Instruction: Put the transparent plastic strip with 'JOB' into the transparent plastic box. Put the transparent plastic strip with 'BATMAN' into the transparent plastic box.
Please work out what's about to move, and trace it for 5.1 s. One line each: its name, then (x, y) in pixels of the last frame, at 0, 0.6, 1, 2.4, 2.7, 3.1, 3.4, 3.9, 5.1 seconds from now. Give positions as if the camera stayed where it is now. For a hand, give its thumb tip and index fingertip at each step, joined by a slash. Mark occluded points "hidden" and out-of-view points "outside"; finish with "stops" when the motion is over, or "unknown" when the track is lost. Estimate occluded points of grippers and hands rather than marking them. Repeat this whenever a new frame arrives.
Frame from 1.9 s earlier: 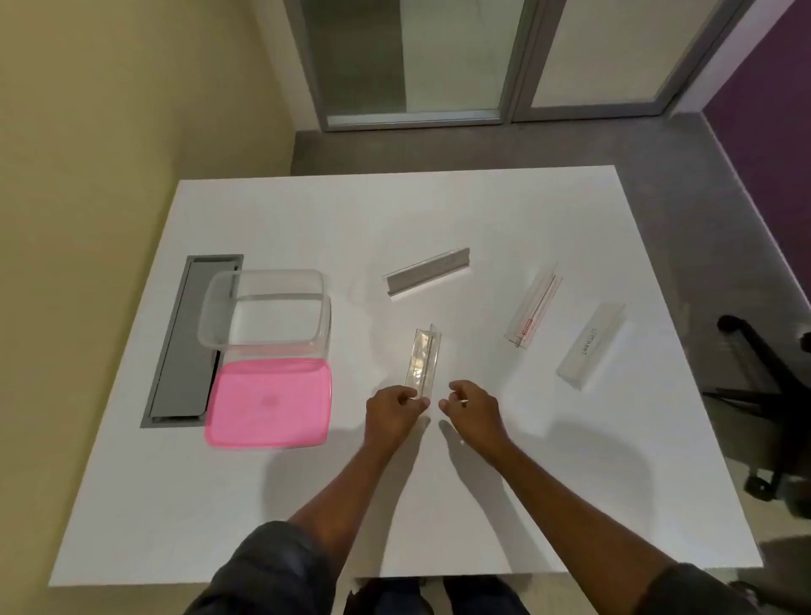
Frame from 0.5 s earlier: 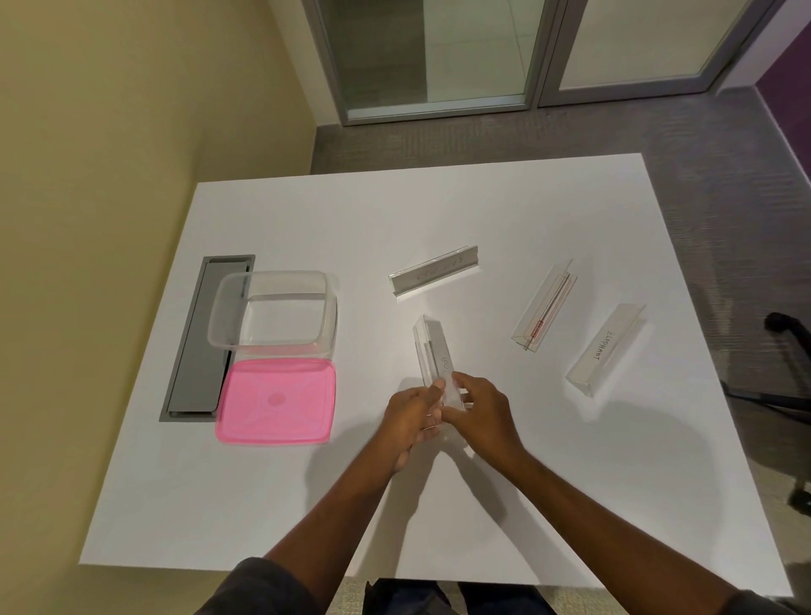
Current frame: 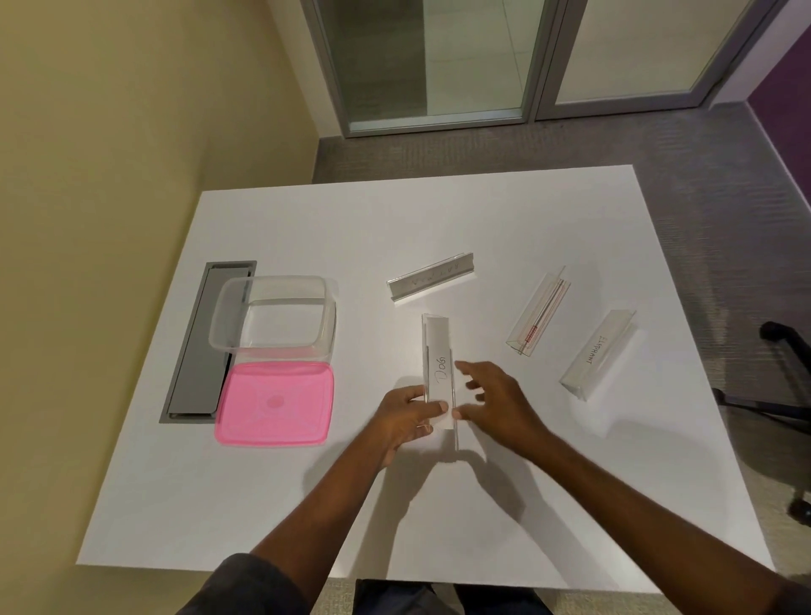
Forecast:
transparent plastic strip labeled JOB: (438, 372) (408, 379) (331, 333) (281, 313) stops
transparent plastic strip labeled BATMAN: (431, 276) (431, 276) (431, 276) (431, 276) (431, 276) (431, 276) (431, 276) (434, 273) (428, 255)
left hand: (445, 411)/(435, 395) (354, 399)/(375, 373) (271, 341)/(302, 319) (243, 312)/(258, 301) (253, 306)/(260, 295) (304, 262)/(310, 256) (372, 276)/(378, 276) (396, 282)/(399, 285) (418, 298)/(415, 290)
right hand: (456, 411)/(460, 359) (443, 369)/(422, 354) (371, 324)/(358, 323) (321, 308)/(312, 307) (310, 302)/(300, 301) (353, 277)/(355, 263) (423, 291)/(427, 292) (432, 299)/(433, 299) (415, 285)/(436, 279)

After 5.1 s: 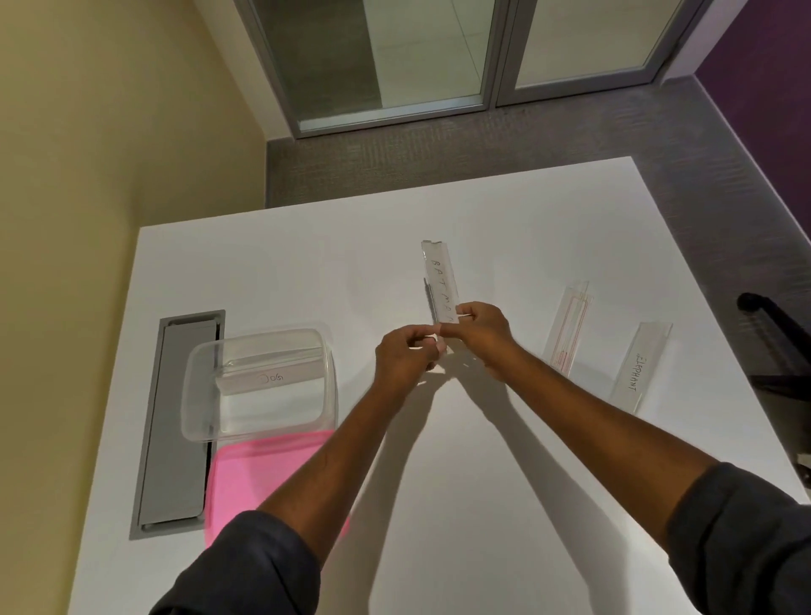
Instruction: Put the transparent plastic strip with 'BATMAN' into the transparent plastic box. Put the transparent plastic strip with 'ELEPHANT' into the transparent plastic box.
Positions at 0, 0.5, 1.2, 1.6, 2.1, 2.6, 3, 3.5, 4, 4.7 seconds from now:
transparent plastic strip labeled BATMAN: (441, 289) (406, 320) (282, 383) (249, 395) (270, 406) (274, 412) (270, 413) stops
left hand: (441, 346)/(434, 335) (368, 346)/(319, 278) (247, 415)/(248, 371) (198, 415)/(221, 386) (216, 414)/(236, 401) (232, 418)/(244, 399) (238, 394)/(244, 374) (335, 375)/(349, 369) (551, 405)/(560, 403) (622, 406)/(631, 401)
right hand: (434, 329)/(453, 316) (439, 362)/(435, 313) (321, 397)/(295, 351) (290, 400)/(279, 376) (303, 398)/(295, 389) (304, 398)/(297, 393) (287, 403)/(283, 381) (394, 394)/(400, 381) (626, 398)/(630, 395) (633, 399)/(653, 400)

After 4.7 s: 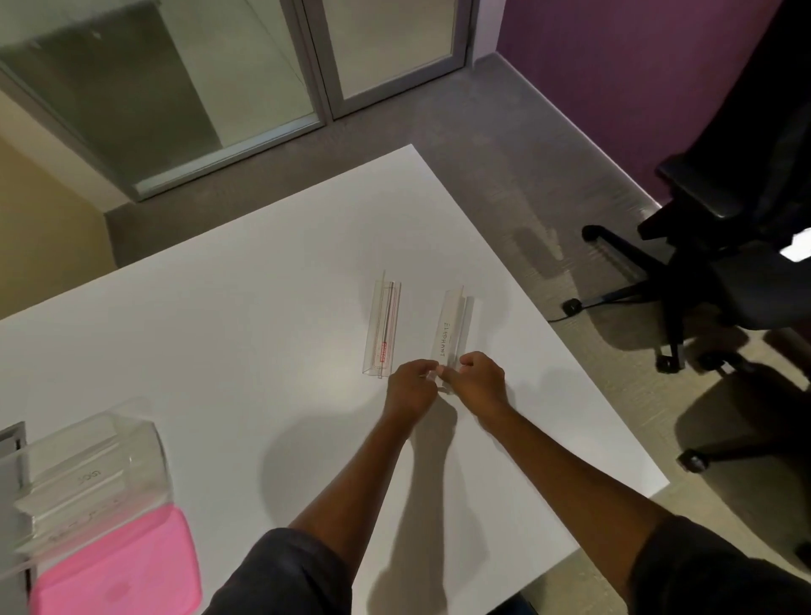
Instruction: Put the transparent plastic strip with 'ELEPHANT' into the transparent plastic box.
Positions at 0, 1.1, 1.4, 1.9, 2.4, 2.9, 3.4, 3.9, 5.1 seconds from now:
transparent plastic strip labeled ELEPHANT: (450, 336) (451, 336) (403, 348) (266, 393) (113, 446) (25, 497) (65, 512) (74, 516) (80, 517)
left hand: (427, 377)/(440, 368) (447, 378)/(451, 374) (376, 355)/(347, 340) (213, 423)/(214, 380) (46, 500)/(63, 451) outside (14, 550)/(34, 507) (27, 549)/(40, 511) (320, 377)/(325, 376)
right hand: (437, 367)/(463, 359) (449, 388)/(466, 355) (426, 396)/(427, 352) (324, 398)/(292, 363) (169, 438)/(128, 413) (90, 481)/(53, 458) (117, 475)/(110, 468) (116, 476)/(112, 475) (383, 353)/(382, 358)

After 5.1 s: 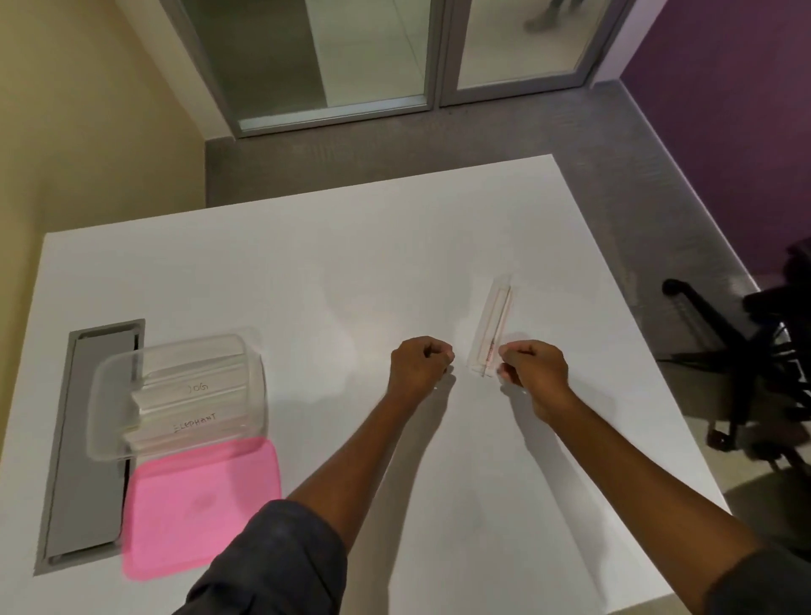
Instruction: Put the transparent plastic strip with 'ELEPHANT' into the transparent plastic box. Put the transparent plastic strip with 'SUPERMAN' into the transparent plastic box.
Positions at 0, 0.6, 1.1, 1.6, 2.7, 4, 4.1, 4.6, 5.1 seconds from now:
transparent plastic strip labeled SUPERMAN: (493, 326) (497, 319) (504, 325) (521, 324) (516, 328) (308, 351) (279, 355) (174, 384) (184, 384)
left hand: (445, 360)/(450, 360) (469, 353)/(474, 346) (497, 358)/(493, 357) (534, 359)/(520, 353) (508, 369)/(515, 372) (188, 356)/(186, 336) (158, 352)/(147, 326) (108, 403)/(124, 371) (127, 394)/(139, 381)
right hand: (506, 354)/(505, 359) (487, 356)/(489, 352) (518, 364)/(523, 352) (541, 369)/(540, 355) (531, 367)/(535, 359) (333, 387)/(339, 346) (301, 389)/(303, 347) (210, 386)/(199, 360) (227, 374)/(210, 361)

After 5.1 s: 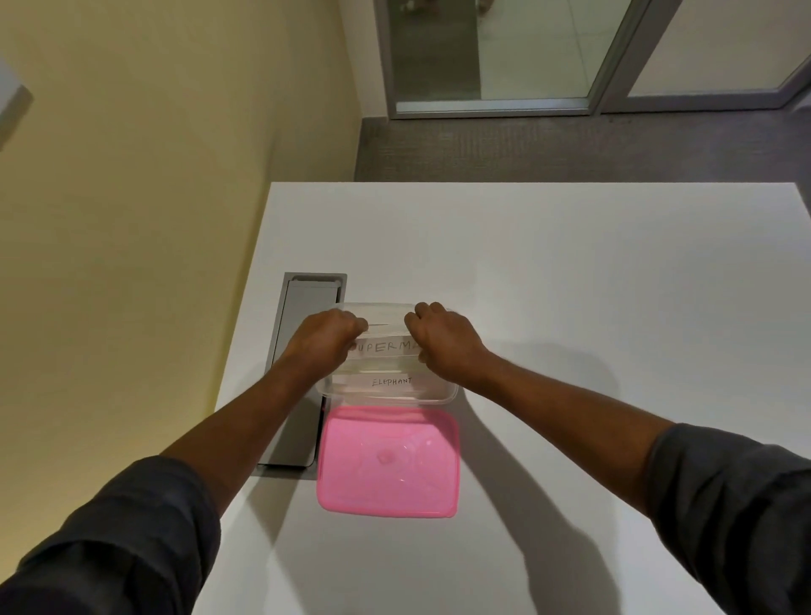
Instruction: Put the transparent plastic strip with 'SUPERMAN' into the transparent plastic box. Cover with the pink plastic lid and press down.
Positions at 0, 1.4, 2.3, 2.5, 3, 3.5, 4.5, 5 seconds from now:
pink plastic lid: (388, 460) (388, 460) (378, 478) (369, 441) (377, 367) (388, 349) stops
left hand: (347, 341)/(355, 331) (306, 470)/(319, 465) (284, 472)/(296, 476) (263, 439)/(279, 435) (294, 357)/(290, 341) (317, 341)/(313, 329) (317, 317)/(316, 329) (333, 284)/(329, 309)
right hand: (437, 346)/(423, 329) (474, 444)/(468, 439) (469, 481)/(462, 460) (461, 459)/(454, 450) (456, 374)/(460, 367) (458, 348)/(465, 347) (456, 352)/(463, 364) (455, 352)/(462, 363)

